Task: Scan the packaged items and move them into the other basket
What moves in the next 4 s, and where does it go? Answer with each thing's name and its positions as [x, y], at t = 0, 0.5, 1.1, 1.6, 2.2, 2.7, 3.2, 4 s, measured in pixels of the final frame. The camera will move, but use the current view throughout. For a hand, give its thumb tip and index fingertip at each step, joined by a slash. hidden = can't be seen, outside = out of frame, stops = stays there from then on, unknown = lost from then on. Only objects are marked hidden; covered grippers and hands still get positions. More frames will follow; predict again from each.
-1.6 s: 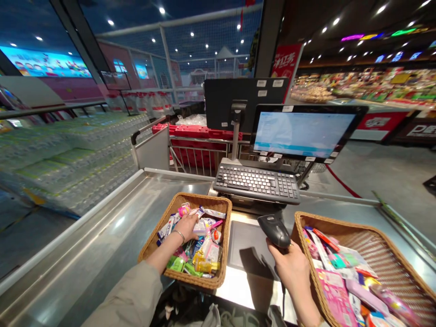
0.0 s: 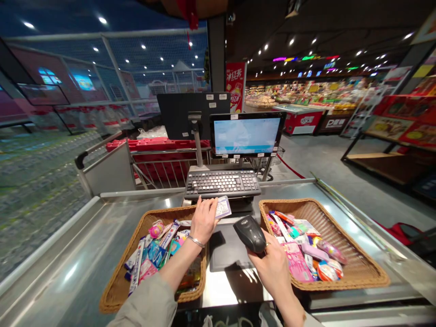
black handheld barcode scanner: [250, 234] [248, 237] [248, 238] [261, 235] [302, 238] [330, 243] [341, 244] [343, 244]
flat white and purple box: [222, 207] [226, 209] [227, 209] [235, 208] [265, 212] [287, 224] [292, 230] [285, 233]
left hand: [218, 217]/[219, 198] [220, 219]/[223, 199] [222, 219]/[224, 199] [229, 217]/[232, 197] [257, 221]/[265, 202] [278, 231]/[291, 214] [284, 237]/[292, 220] [281, 241]/[280, 221]
right hand: [252, 247]/[252, 236] [253, 251]/[250, 241] [254, 253]/[250, 241] [265, 249]/[264, 235] [300, 247]/[304, 242] [328, 254]/[331, 251] [340, 254]/[341, 252] [338, 249]/[345, 248]

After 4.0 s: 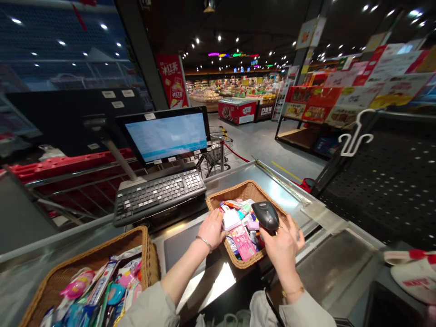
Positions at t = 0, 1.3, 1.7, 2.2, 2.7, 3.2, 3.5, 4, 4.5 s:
black handheld barcode scanner: [266, 217] [182, 246] [184, 244] [178, 248] [178, 250] [179, 250] [179, 249] [179, 249] [184, 245]
white and orange candy egg: hidden hidden [143, 277] [110, 291] [118, 300] [119, 299] [122, 293] [141, 280] [145, 277]
left hand: [227, 233]/[224, 214] [147, 287]/[148, 274] [141, 283]/[144, 274] [111, 299]/[113, 284] [115, 290]/[116, 310] [116, 292]/[112, 312] [113, 291]/[117, 298] [113, 294]/[123, 275] [150, 284]/[144, 275]
right hand: [262, 224]/[268, 219] [180, 259]/[186, 250] [185, 256]/[188, 247] [179, 260]/[183, 251] [178, 262]/[183, 253] [179, 262]/[183, 252] [179, 261]/[184, 251] [178, 260]/[183, 251] [184, 257]/[188, 247]

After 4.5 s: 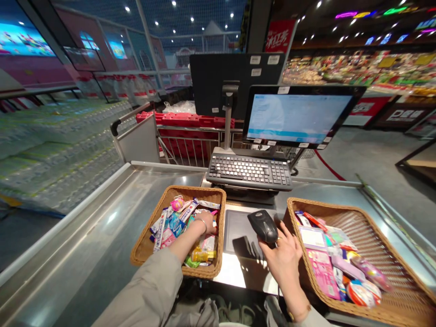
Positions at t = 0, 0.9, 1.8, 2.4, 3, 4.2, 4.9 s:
black handheld barcode scanner: [263, 227] [261, 226] [257, 226] [270, 231] [273, 238] [276, 240] [288, 239]
white and orange candy egg: [214, 225] [192, 214] [195, 215] [234, 209] [250, 211] [257, 211] [260, 209]
left hand: [217, 233]/[213, 223] [193, 222]/[192, 205] [196, 223]/[196, 209] [232, 215]/[235, 202] [248, 217]/[251, 202] [254, 218]/[257, 201] [256, 214]/[259, 200]
right hand: [263, 238]/[265, 231] [261, 237]/[265, 230] [256, 236]/[259, 230] [274, 246]/[273, 235] [282, 254]/[278, 241] [286, 256]/[281, 247] [297, 256]/[293, 243]

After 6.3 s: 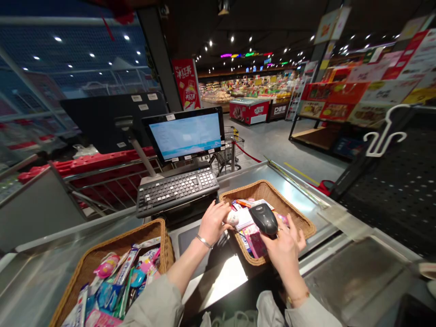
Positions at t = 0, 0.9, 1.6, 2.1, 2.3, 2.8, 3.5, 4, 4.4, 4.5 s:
black handheld barcode scanner: [264, 220] [287, 217] [275, 213] [237, 216] [223, 221] [201, 233] [199, 236] stops
white and orange candy egg: [232, 218] [262, 233] [274, 231] [283, 230] stops
small pink and white box: hidden hidden hidden hidden hidden [155, 292] [160, 285] [158, 283] [144, 275] [141, 275]
left hand: [234, 228]/[233, 209] [260, 228]/[267, 223] [250, 234]/[252, 217] [218, 244]/[217, 227] [196, 253]/[195, 235] [151, 281]/[154, 263] [163, 288]/[161, 284] [163, 281]/[157, 278] [138, 270]/[137, 257] [133, 273]/[135, 257]
right hand: [263, 227]/[270, 217] [284, 222]/[289, 218] [271, 219]/[276, 218] [233, 225]/[239, 224] [220, 231]/[225, 227] [200, 243]/[207, 239] [198, 247]/[205, 238] stops

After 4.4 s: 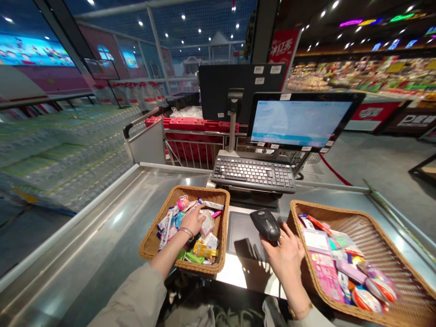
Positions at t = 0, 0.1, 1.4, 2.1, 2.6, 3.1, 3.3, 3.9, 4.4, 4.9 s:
black handheld barcode scanner: [266, 224] [266, 225] [265, 226] [266, 228] [267, 228] [273, 231] [273, 232] [274, 234] [288, 234] [323, 241]
small pink and white box: [207, 224] [204, 223] [205, 226] [213, 207] [228, 200] [247, 200] [252, 200] [254, 200] [260, 202] [278, 207]
left hand: [203, 218]/[203, 208] [199, 217]/[201, 207] [200, 237]/[205, 217] [207, 215]/[210, 198] [222, 209]/[227, 191] [241, 208]/[247, 190] [244, 209]/[250, 191] [247, 209]/[253, 190] [254, 211]/[261, 192] [272, 216]/[281, 196]
right hand: [265, 235]/[269, 232] [264, 235]/[269, 232] [265, 236]/[269, 232] [266, 238]/[268, 232] [269, 241]/[268, 233] [277, 247]/[275, 235] [279, 248]/[276, 237] [280, 249]/[276, 238] [291, 247]/[291, 237] [320, 249]/[326, 243]

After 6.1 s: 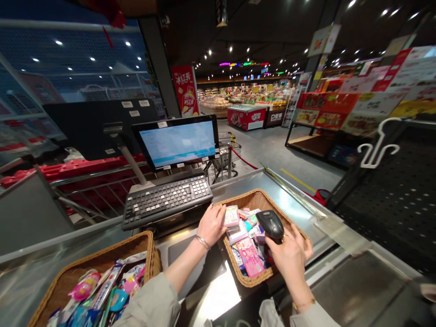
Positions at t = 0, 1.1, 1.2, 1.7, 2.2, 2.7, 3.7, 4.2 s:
black handheld barcode scanner: [270, 224] [253, 224] [248, 226] [217, 238] [188, 253] [182, 260] stops
left hand: [226, 227]/[227, 207] [216, 225]/[213, 208] [211, 228]/[207, 211] [182, 250]/[177, 230] [137, 280]/[133, 260] [124, 310]/[130, 288] outside/[140, 322] unknown
right hand: [268, 233]/[272, 231] [251, 233]/[256, 229] [246, 234]/[251, 231] [216, 248]/[220, 242] [189, 264]/[193, 255] [182, 272]/[187, 264] [182, 275]/[188, 267] [185, 274]/[189, 264]

